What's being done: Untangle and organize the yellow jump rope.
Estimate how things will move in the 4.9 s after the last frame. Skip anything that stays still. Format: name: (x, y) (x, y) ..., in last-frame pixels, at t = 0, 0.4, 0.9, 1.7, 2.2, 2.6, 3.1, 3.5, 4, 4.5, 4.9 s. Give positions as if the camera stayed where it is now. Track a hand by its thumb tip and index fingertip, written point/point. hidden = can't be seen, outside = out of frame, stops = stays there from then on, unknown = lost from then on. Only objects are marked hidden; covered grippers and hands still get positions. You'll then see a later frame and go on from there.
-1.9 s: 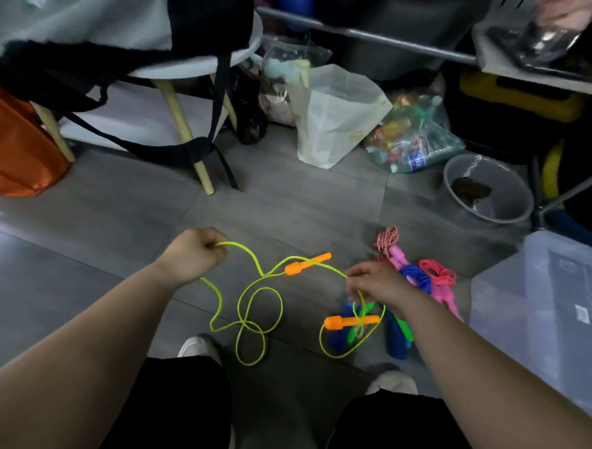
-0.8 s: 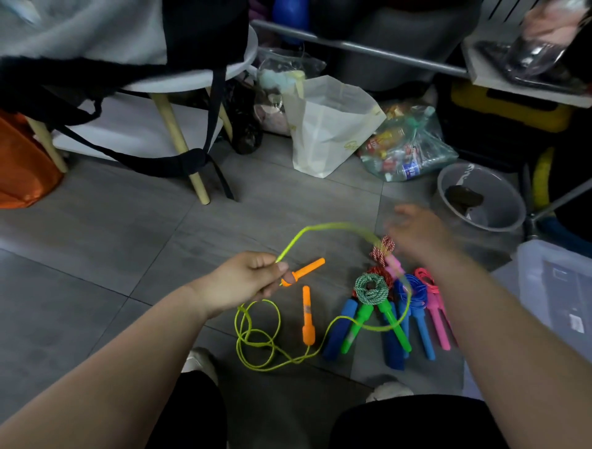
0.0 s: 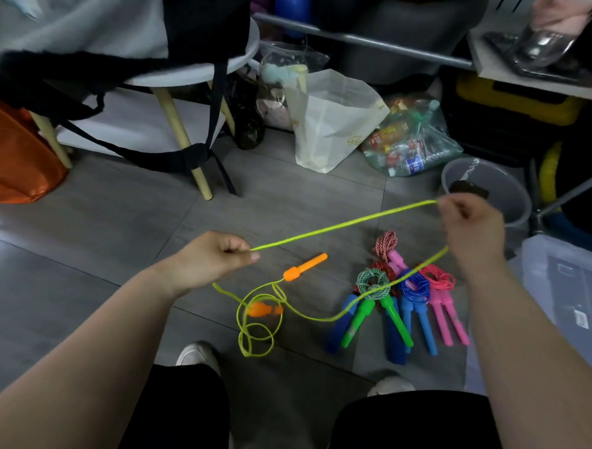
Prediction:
yellow jump rope with orange handles: (294, 282) (262, 306) (284, 285) (255, 297) (260, 299) (269, 309) (297, 293) (241, 283) (224, 321) (244, 297) (232, 271)
left hand: (260, 252)/(253, 266) (285, 244)/(292, 261) (275, 250)/(279, 265) (247, 209)/(272, 198) (233, 204)/(251, 183) (315, 268)/(325, 281) (308, 229)/(353, 234) (196, 192)/(233, 185) (247, 253)/(281, 313) (247, 211)/(308, 241) (176, 187)/(224, 181)
right hand: (436, 200)/(430, 198) (288, 268)/(281, 247) (426, 198)/(416, 206) (287, 300)/(272, 290) (271, 341)/(260, 336) (303, 274)/(297, 270) (313, 253)/(314, 255) (266, 299)/(246, 295) (256, 289)/(241, 279) (282, 247)/(268, 240) (255, 294)/(245, 287)

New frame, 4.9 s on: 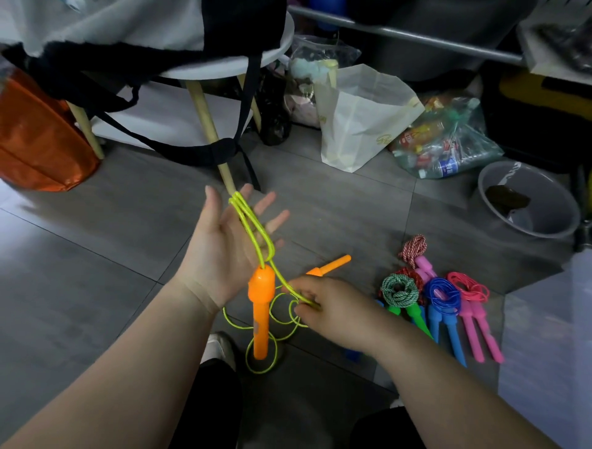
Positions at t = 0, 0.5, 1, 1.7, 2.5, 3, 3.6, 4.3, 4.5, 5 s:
yellow jump rope with orange handles: (264, 273) (281, 309) (268, 267) (279, 307) (273, 280) (290, 307) (276, 257) (297, 291) (276, 253) (286, 301)
left hand: (212, 183)/(258, 178) (290, 232)/(330, 311) (261, 198)/(290, 190) (306, 262)/(332, 302) (258, 205)/(291, 215) (289, 229)/(348, 295) (235, 185)/(271, 192) (308, 223)/(360, 263) (263, 188)/(304, 194) (304, 236)/(327, 294)
right hand: (287, 299)/(276, 290) (312, 262)/(307, 251) (303, 296)/(291, 292) (313, 266)/(302, 253) (304, 311)/(291, 308) (333, 257)/(327, 257) (304, 304)/(290, 303) (334, 248)/(333, 260) (316, 276)/(310, 295) (311, 283)/(301, 282)

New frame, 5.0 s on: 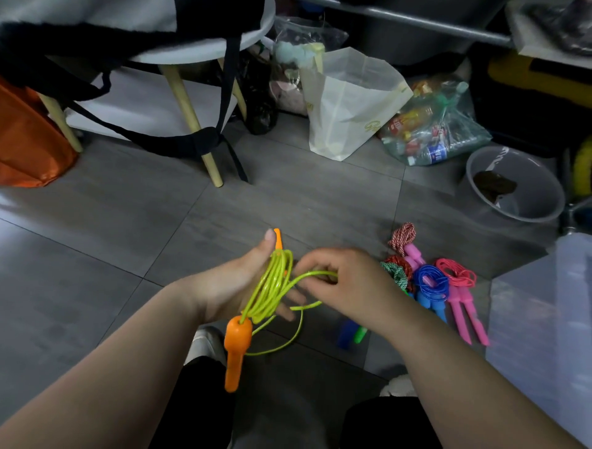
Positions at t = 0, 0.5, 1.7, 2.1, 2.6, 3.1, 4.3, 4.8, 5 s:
yellow jump rope with orange handles: (268, 296) (270, 276) (267, 287) (235, 232) (259, 295) (265, 294) (283, 269) (297, 251) (276, 248)
left hand: (284, 228)/(311, 287) (265, 204)/(336, 250) (253, 212)/(332, 273) (179, 173)/(251, 176) (275, 227)/(303, 289) (268, 231)/(324, 287) (283, 218)/(296, 252) (293, 233)/(288, 260) (259, 218)/(264, 237)
right hand: (293, 277)/(284, 276) (309, 252)/(300, 262) (318, 236)/(313, 230) (285, 285)/(274, 282) (288, 281)/(279, 276) (319, 238)/(318, 237) (293, 241)/(297, 259) (310, 226)/(314, 244) (310, 241)/(307, 227)

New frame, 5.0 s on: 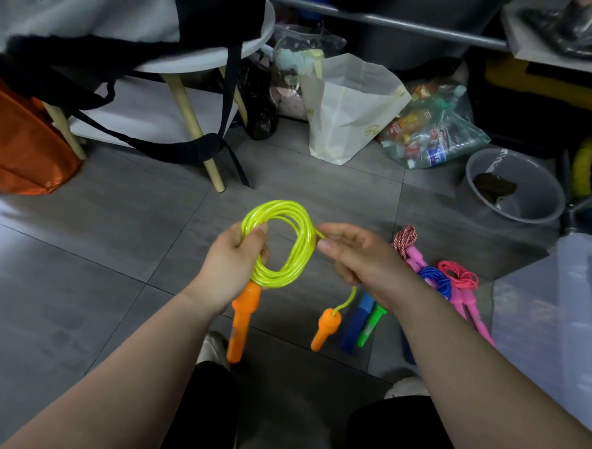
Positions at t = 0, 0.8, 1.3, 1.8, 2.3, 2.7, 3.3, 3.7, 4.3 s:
yellow jump rope with orange handles: (279, 252) (264, 255) (279, 257) (299, 263) (297, 253) (300, 245) (279, 231) (253, 238) (271, 254)
left hand: (262, 222)/(267, 242) (245, 223)/(241, 247) (264, 229)/(258, 252) (291, 232)/(291, 250) (287, 224)/(293, 237) (283, 215)/(298, 223) (257, 193)/(276, 202) (233, 208)/(245, 220) (258, 230)/(256, 250)
right hand: (313, 244)/(310, 231) (381, 229)/(367, 238) (367, 215)/(360, 215) (319, 239)/(330, 232) (300, 250)/(303, 248) (299, 274)/(294, 242) (321, 315)/(329, 303) (351, 302)/(362, 308) (369, 218)/(357, 222)

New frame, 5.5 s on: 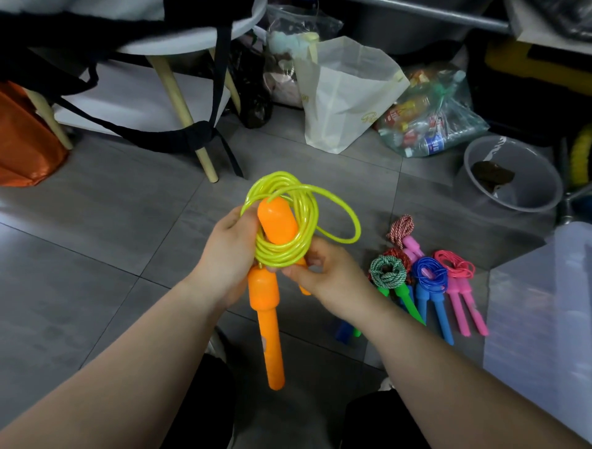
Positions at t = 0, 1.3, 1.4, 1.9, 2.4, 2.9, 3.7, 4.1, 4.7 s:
yellow jump rope with orange handles: (282, 227) (247, 205) (259, 211) (298, 235) (315, 255) (268, 231) (260, 218) (258, 214) (276, 229)
left hand: (268, 201)/(274, 222) (221, 175)/(242, 189) (234, 181)/(251, 194) (280, 208)/(289, 227) (319, 258)/(326, 263) (258, 201)/(265, 222) (247, 196)/(261, 210) (233, 188)/(248, 208) (264, 202)/(261, 222)
right hand: (279, 264)/(274, 250) (353, 314)/(346, 307) (342, 319)/(330, 300) (290, 225)/(289, 241) (311, 224)/(320, 256) (296, 263)/(306, 285) (364, 223)/(345, 209) (356, 203)/(354, 206) (284, 235)/(286, 219)

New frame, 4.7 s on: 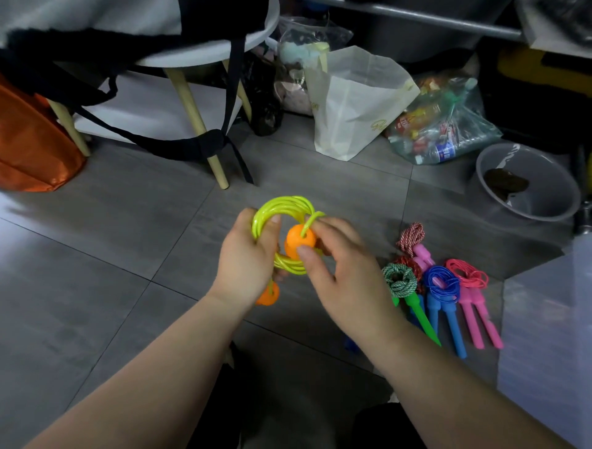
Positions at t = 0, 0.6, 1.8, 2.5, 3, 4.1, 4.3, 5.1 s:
yellow jump rope with orange handles: (287, 237) (285, 222) (265, 214) (271, 216) (262, 211) (281, 228) (293, 236) (308, 251)
left hand: (275, 210)/(272, 230) (264, 195)/(279, 209) (242, 185)/(251, 205) (251, 192)/(265, 210) (240, 186)/(256, 204) (273, 215)/(278, 219) (292, 225)/(294, 230) (322, 221)/(306, 239)
right hand: (294, 243)/(297, 227) (333, 240)/(335, 231) (314, 303)/(307, 280) (286, 273)/(282, 265) (264, 310)/(271, 303) (325, 239)/(311, 208) (321, 241)/(314, 211) (313, 239)/(319, 229)

